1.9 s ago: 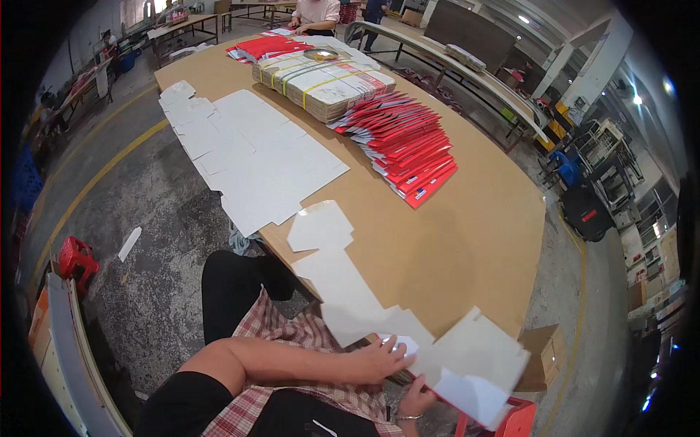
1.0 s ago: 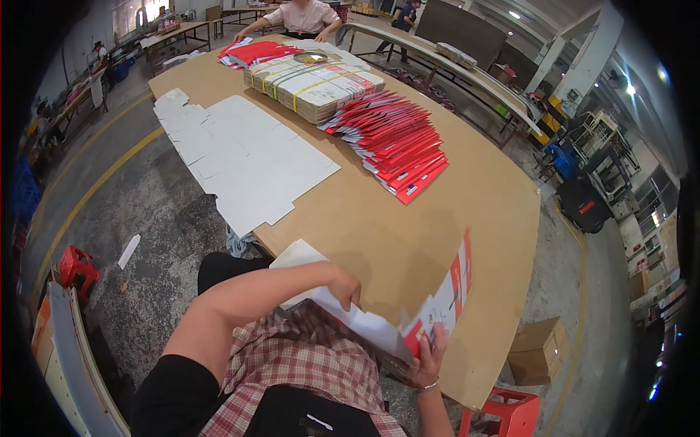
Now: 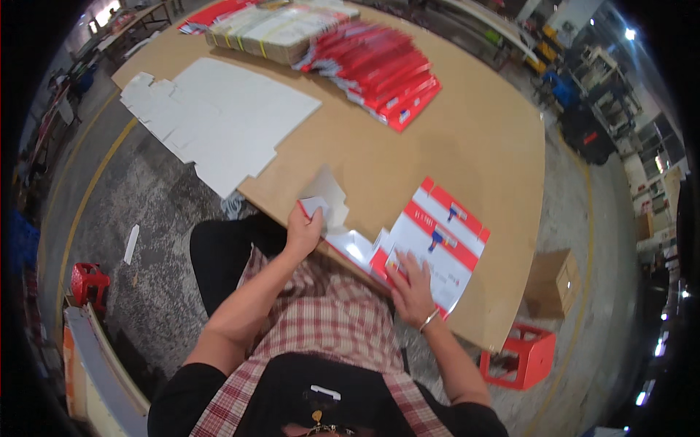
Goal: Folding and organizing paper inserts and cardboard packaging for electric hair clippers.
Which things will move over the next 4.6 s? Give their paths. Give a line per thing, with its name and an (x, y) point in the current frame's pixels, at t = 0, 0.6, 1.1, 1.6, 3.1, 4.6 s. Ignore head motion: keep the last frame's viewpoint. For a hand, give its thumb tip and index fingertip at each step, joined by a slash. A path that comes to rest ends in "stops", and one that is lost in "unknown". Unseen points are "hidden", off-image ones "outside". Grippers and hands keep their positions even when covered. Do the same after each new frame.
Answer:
red and white cardboard carton blank: (416, 251) (424, 255) (427, 244) (444, 212) hidden hidden
red and white cardboard carton blank: (219, 118) (219, 118) (219, 118) (219, 118) (363, 221) (405, 249)
left hand: (321, 217)/(316, 198) (358, 259)/(373, 238) (368, 252)/(382, 229) (332, 212)/(336, 190) (317, 216)/(315, 180) (346, 281)/(381, 234)
right hand: (394, 292)/(388, 266) (385, 297)/(377, 274) (394, 295)/(385, 273) (492, 236)/(494, 217) (394, 301)/(384, 280) (440, 319)/(438, 308)

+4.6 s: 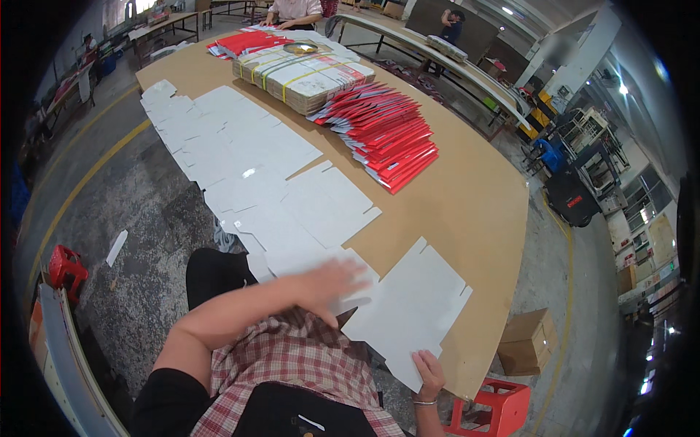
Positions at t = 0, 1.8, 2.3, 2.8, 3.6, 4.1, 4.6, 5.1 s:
red and white cardboard carton blank: (388, 300) (399, 335) (395, 297) (420, 318) (415, 320) (422, 310) (426, 307) (450, 263)
left hand: (331, 323)/(369, 283) (381, 367)/(407, 361) (323, 340)/(329, 301) (335, 319)/(349, 318) (312, 289)/(332, 271) (352, 302)/(374, 286) (363, 314)/(379, 298) (362, 297)/(373, 276)
right hand: (417, 366)/(415, 356) (404, 366)/(389, 369) (388, 331)/(391, 311) (399, 353)/(411, 330) (384, 355)/(394, 326) (384, 346)/(380, 324) (380, 348)/(376, 328) (475, 314)/(488, 298)

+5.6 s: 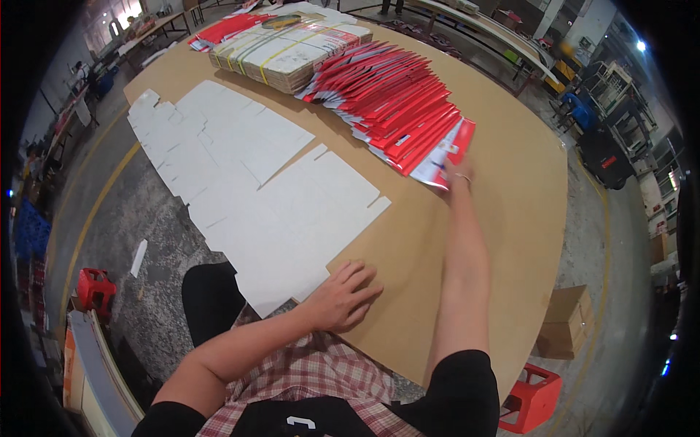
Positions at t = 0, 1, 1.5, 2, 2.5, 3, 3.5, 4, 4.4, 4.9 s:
red and white cardboard carton blank: (443, 153) (429, 145) stops
red and white cardboard carton blank: (295, 219) (385, 302) (398, 311) (405, 315) (399, 285) (414, 297) (418, 306) (413, 307) (424, 308) (424, 303)
left hand: (365, 307)/(378, 288) (350, 343)/(373, 314) (374, 343)/(390, 337) (388, 347)/(410, 339) (361, 362)/(364, 334) (335, 305)/(342, 294) (329, 312)/(339, 297) (322, 251)/(313, 225) (354, 314)/(372, 290) (367, 298)/(384, 275)
right hand: (446, 154)/(461, 154) (427, 378)/(442, 356) (403, 351)/(411, 332) (408, 369)/(413, 354) (407, 335)/(413, 312) (405, 346)/(412, 322) (390, 344)/(399, 315) (388, 345)/(386, 320) (384, 345)/(375, 324) (382, 342)/(379, 318)

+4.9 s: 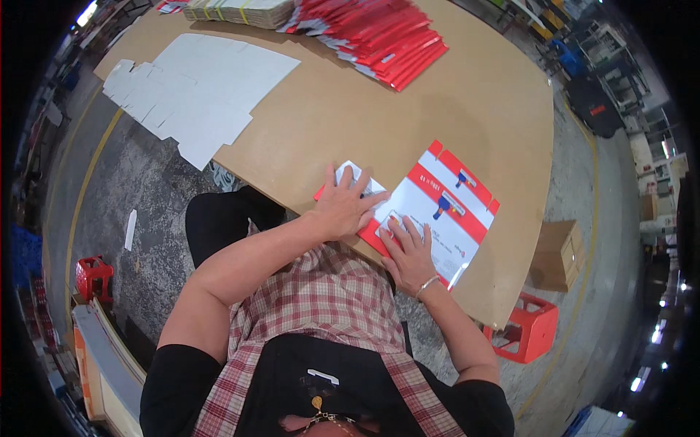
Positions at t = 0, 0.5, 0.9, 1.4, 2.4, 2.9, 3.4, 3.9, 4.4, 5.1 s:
red and white cardboard carton blank: (427, 215) (466, 185) (448, 90) (433, 85) stops
red and white cardboard carton blank: (200, 90) (202, 94) (207, 93) (209, 97) (283, 131) (431, 242) (448, 254) (446, 263) (448, 221) (450, 251)
left hand: (368, 213)/(384, 188) (171, 139)/(170, 153) (154, 124)/(161, 126) (164, 119)/(163, 117) (181, 146)/(163, 143) (377, 291)/(407, 262) (421, 276)/(434, 264) (408, 285)/(437, 272) (394, 313)/(414, 285) (373, 239)/(382, 232)
right hand: (386, 260)/(382, 233) (513, 221)/(517, 195) (458, 91)/(467, 90) (236, 177)/(212, 142) (334, 184)/(310, 169) (454, 316)/(457, 304) (450, 287)/(464, 275) (429, 305)/(431, 301) (445, 283)/(457, 267) (436, 290)/(443, 271)

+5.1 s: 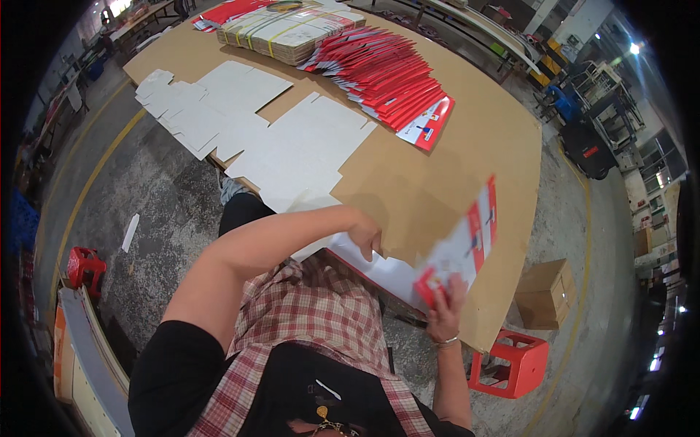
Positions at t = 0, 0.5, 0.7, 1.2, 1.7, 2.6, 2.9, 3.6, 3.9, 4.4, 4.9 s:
red and white cardboard carton blank: (437, 268) (436, 266) (436, 271) (437, 263) (443, 269) (472, 225) (464, 154) (434, 120) (428, 118) stops
red and white cardboard carton blank: (295, 147) (295, 147) (295, 147) (295, 147) (295, 147) (295, 147) (295, 147) (295, 147) (330, 162) (425, 248) (435, 258)
left hand: (368, 259)/(376, 254) (338, 269)/(357, 255) (332, 256)/(346, 248) (359, 217)/(356, 191) (384, 267)/(400, 250) (362, 239)/(373, 214) (363, 238)/(374, 217) (356, 226)/(364, 201) (339, 214)/(342, 185) (350, 277)/(381, 256) (384, 281)/(404, 274)
right hand: (424, 308)/(431, 288) (411, 307)/(425, 282) (412, 308)/(425, 283) (410, 302)/(419, 276) (405, 304)/(400, 282) (507, 275)/(515, 263) (480, 181)/(487, 173) (422, 131)/(434, 127) (336, 260)/(346, 213) (419, 327)/(433, 308) (413, 287)/(421, 274)

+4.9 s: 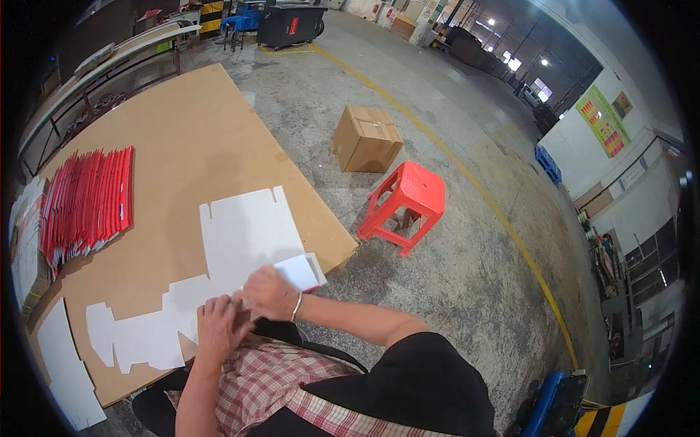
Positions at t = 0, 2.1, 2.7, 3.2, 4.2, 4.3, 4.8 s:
red and white cardboard carton blank: (230, 268) (204, 292) (215, 282) (197, 292) (205, 286) (203, 285) (202, 222)
left hand: (238, 322)/(236, 302) (198, 367)/(193, 338) (198, 336)/(185, 319) (141, 346)/(111, 338) (203, 326)/(192, 304) (202, 326)/(191, 303) (154, 315)/(131, 299)
right hand: (251, 300)/(241, 288) (237, 323)/(216, 308) (241, 312)/(229, 294) (243, 318)/(219, 303) (240, 321)/(215, 312) (238, 320)/(212, 305) (276, 219)/(257, 206)

